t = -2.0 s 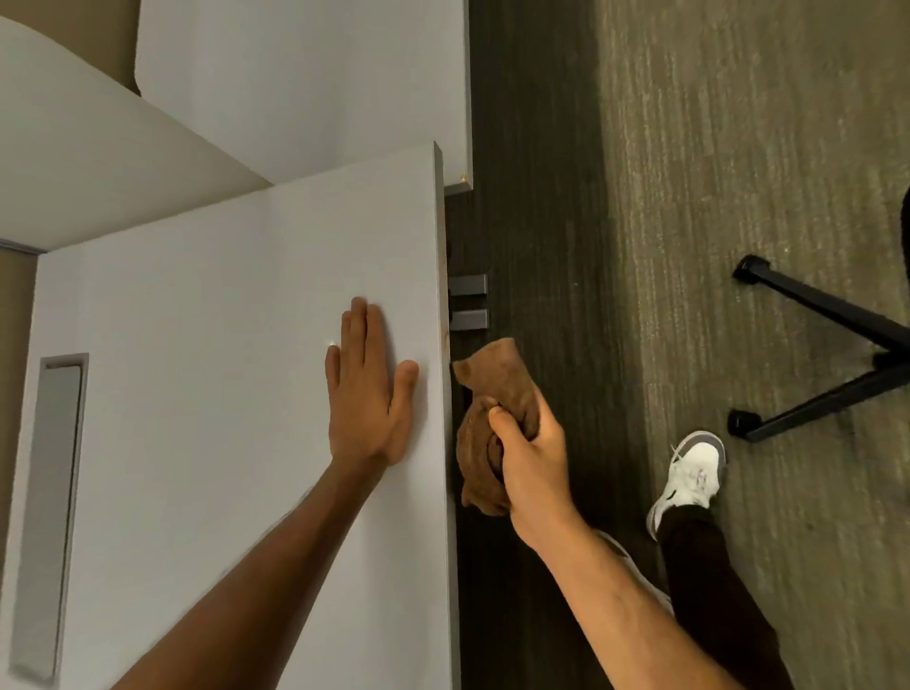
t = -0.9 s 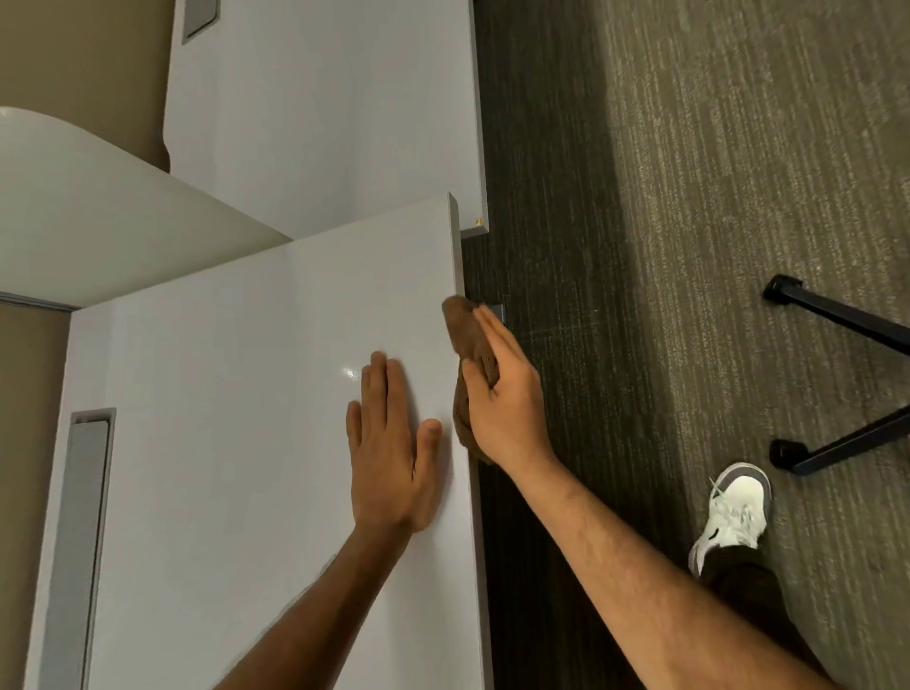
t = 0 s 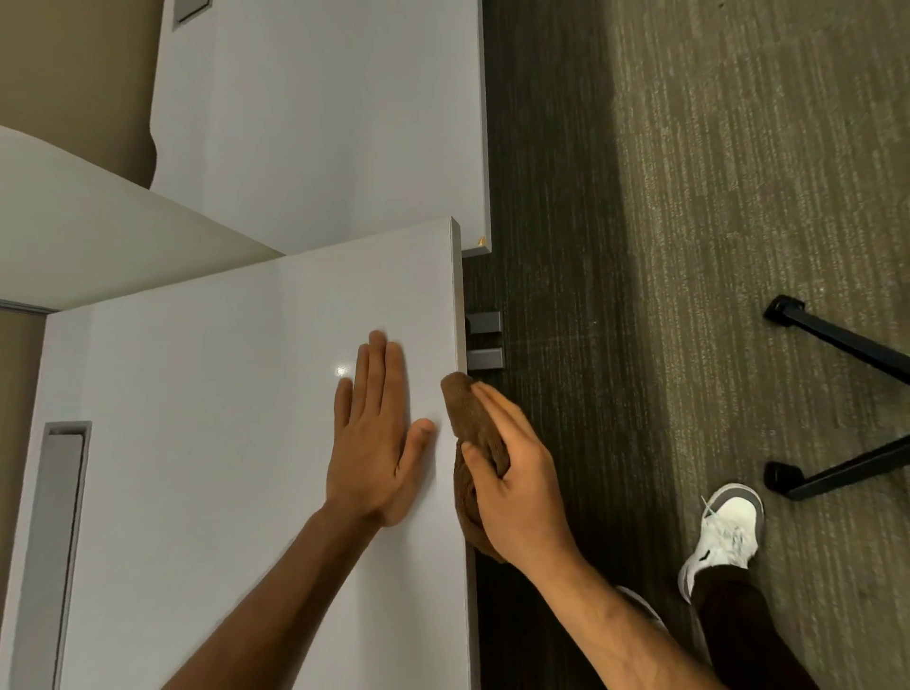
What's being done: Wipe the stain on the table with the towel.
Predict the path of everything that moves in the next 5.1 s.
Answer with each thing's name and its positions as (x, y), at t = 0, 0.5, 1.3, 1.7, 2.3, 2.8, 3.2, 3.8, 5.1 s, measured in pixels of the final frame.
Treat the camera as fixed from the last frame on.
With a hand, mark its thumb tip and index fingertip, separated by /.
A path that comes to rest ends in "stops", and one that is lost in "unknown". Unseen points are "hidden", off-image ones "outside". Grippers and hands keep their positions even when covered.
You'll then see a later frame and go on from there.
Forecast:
brown towel: (473, 444) (504, 258) (478, 412) (490, 301) (459, 397) (456, 368) (449, 257) (448, 243) (351, 242)
left hand: (427, 409)/(391, 345) (428, 364)/(393, 301) (428, 365)/(394, 301) (427, 366)/(393, 301) (428, 366)/(394, 301) (428, 365)/(396, 302) (428, 364)/(395, 300) (400, 337)/(338, 297) (348, 290)/(291, 310)
right hand: (465, 443)/(474, 382) (498, 245)/(499, 208) (468, 427)/(467, 364) (481, 286)/(485, 238) (440, 420)/(465, 348) (444, 371)/(464, 320) (441, 252)/(451, 203) (449, 262)/(435, 211) (351, 251)/(311, 241)

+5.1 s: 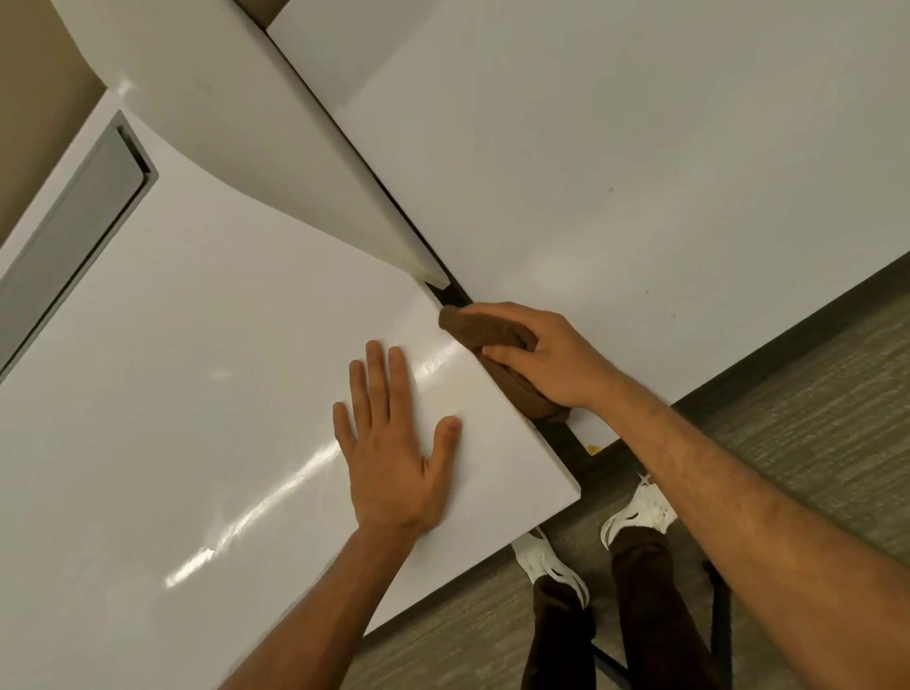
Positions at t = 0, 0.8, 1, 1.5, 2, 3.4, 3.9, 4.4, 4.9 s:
brown towel: (498, 349) (529, 361) (460, 316) (533, 414) (621, 524) (564, 403) (470, 354) (554, 461) (452, 543)
left hand: (445, 410)/(388, 352) (448, 411)/(389, 352) (448, 411)/(389, 352) (448, 410)/(390, 351) (447, 412)/(389, 352) (446, 412)/(390, 351) (449, 412)/(392, 352) (447, 411)/(389, 351) (395, 460)/(356, 387)
right hand: (489, 350)/(468, 306) (518, 337)/(504, 300) (455, 306)/(436, 265) (517, 414)/(497, 368) (605, 483)/(588, 460) (542, 359)/(532, 330) (448, 354)/(447, 285) (527, 474)/(537, 399) (425, 551)/(469, 447)

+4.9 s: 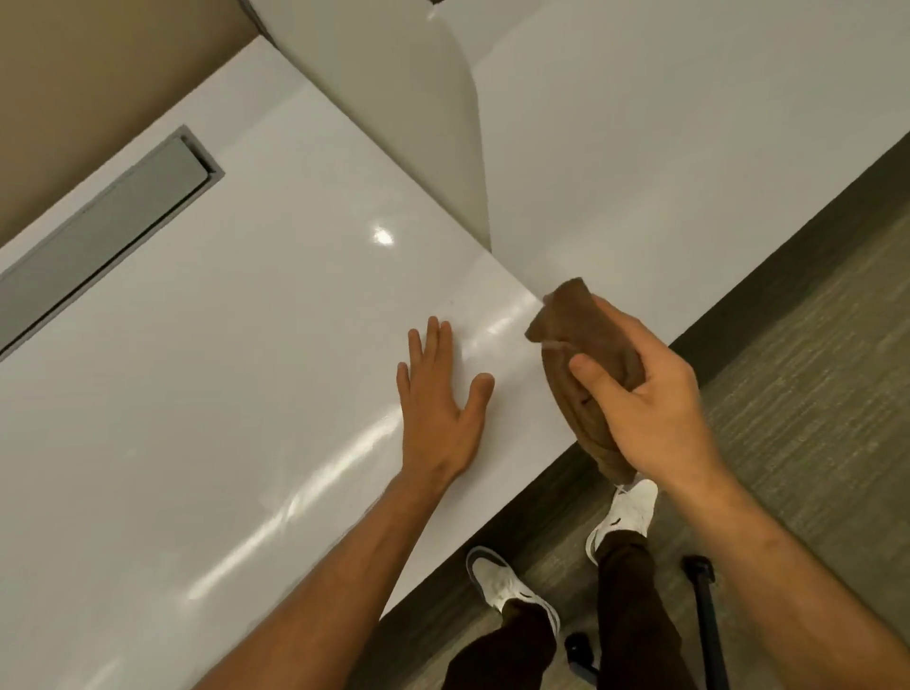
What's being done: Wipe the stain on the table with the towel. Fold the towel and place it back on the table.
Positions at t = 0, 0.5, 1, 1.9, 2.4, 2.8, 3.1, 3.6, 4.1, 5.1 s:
brown towel: (586, 363) (483, 319) (244, 435) (460, 408) (237, 459) (230, 623) (347, 592) (237, 638) outside outside
left hand: (485, 369)/(442, 320) (280, 504)/(232, 461) (263, 511)/(204, 467) (255, 533)/(219, 476) (183, 635)/(129, 600) (151, 662)/(115, 612) (181, 679)/(146, 595) (186, 660)/(100, 549) outside outside
right hand: (573, 362)/(590, 295) (442, 353)/(494, 281) (261, 489)/(228, 428) (452, 467)/(459, 394) (234, 517)/(227, 442) (254, 665)/(194, 641) (389, 612)/(341, 568) (273, 669)/(177, 563) outside unknown

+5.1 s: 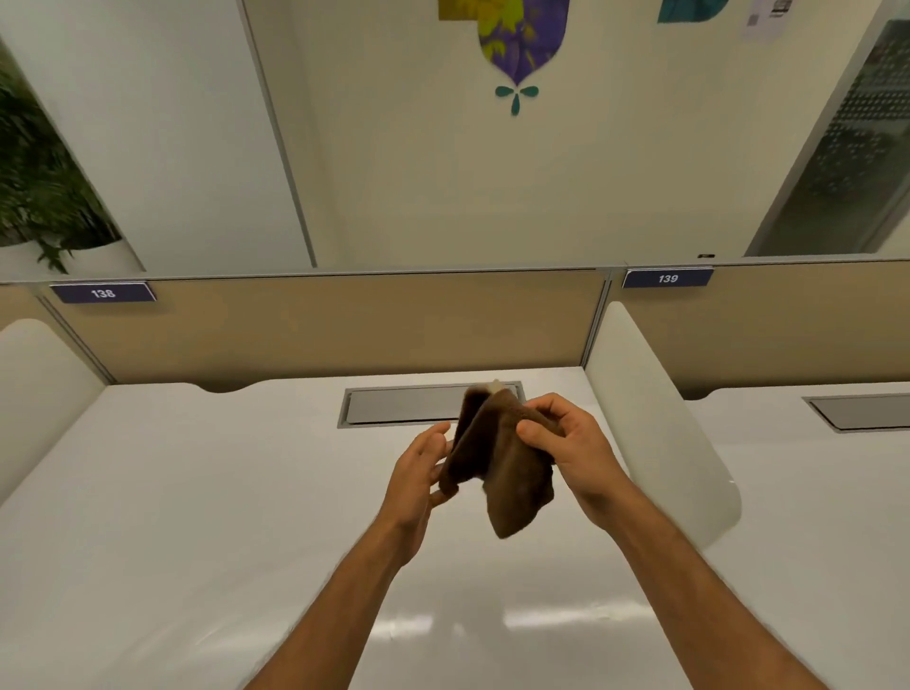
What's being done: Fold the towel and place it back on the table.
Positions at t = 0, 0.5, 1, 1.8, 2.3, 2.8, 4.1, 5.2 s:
brown towel: (505, 452) (530, 452) (538, 490) (489, 469) (498, 492) (456, 435) (482, 483) (467, 481)
left hand: (448, 437)/(453, 422) (512, 441)/(503, 413) (513, 412)/(534, 403) (398, 439)/(406, 432) (457, 419)/(474, 419) (400, 358)/(421, 356) (465, 470)/(485, 439) (413, 469)/(450, 445)
right hand: (516, 422)/(513, 416) (540, 403)/(527, 388) (543, 415)/(538, 376) (513, 416)/(501, 397) (493, 422)/(478, 407) (549, 486)/(545, 491) (540, 451)/(524, 446) (521, 473)/(516, 454)

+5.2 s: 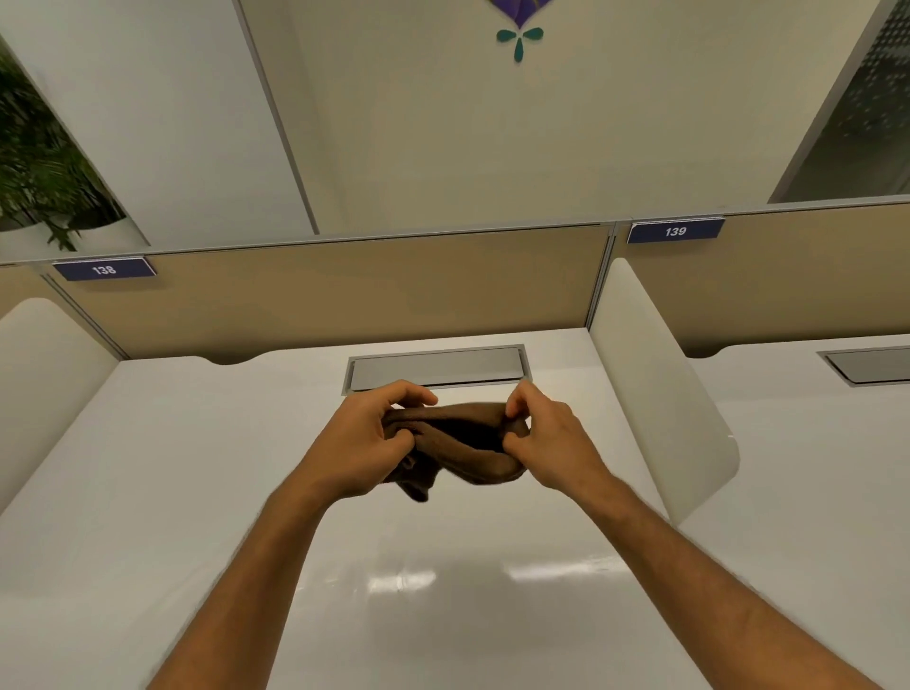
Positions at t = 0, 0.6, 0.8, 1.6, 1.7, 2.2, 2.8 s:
brown towel: (455, 441) (467, 426) (481, 452) (489, 442) (487, 438) (537, 449) (596, 440)
left hand: (401, 431)/(435, 406) (400, 388)/(405, 373) (460, 458)/(418, 408) (448, 426)/(446, 399) (441, 423)/(453, 401) (491, 485)/(518, 465) (597, 467)/(580, 453)
right hand: (511, 432)/(505, 414) (507, 408)/(493, 410) (506, 412)/(500, 415) (562, 420)/(536, 422) (578, 416)/(542, 417) (575, 406)/(591, 394) (600, 406)/(602, 392)

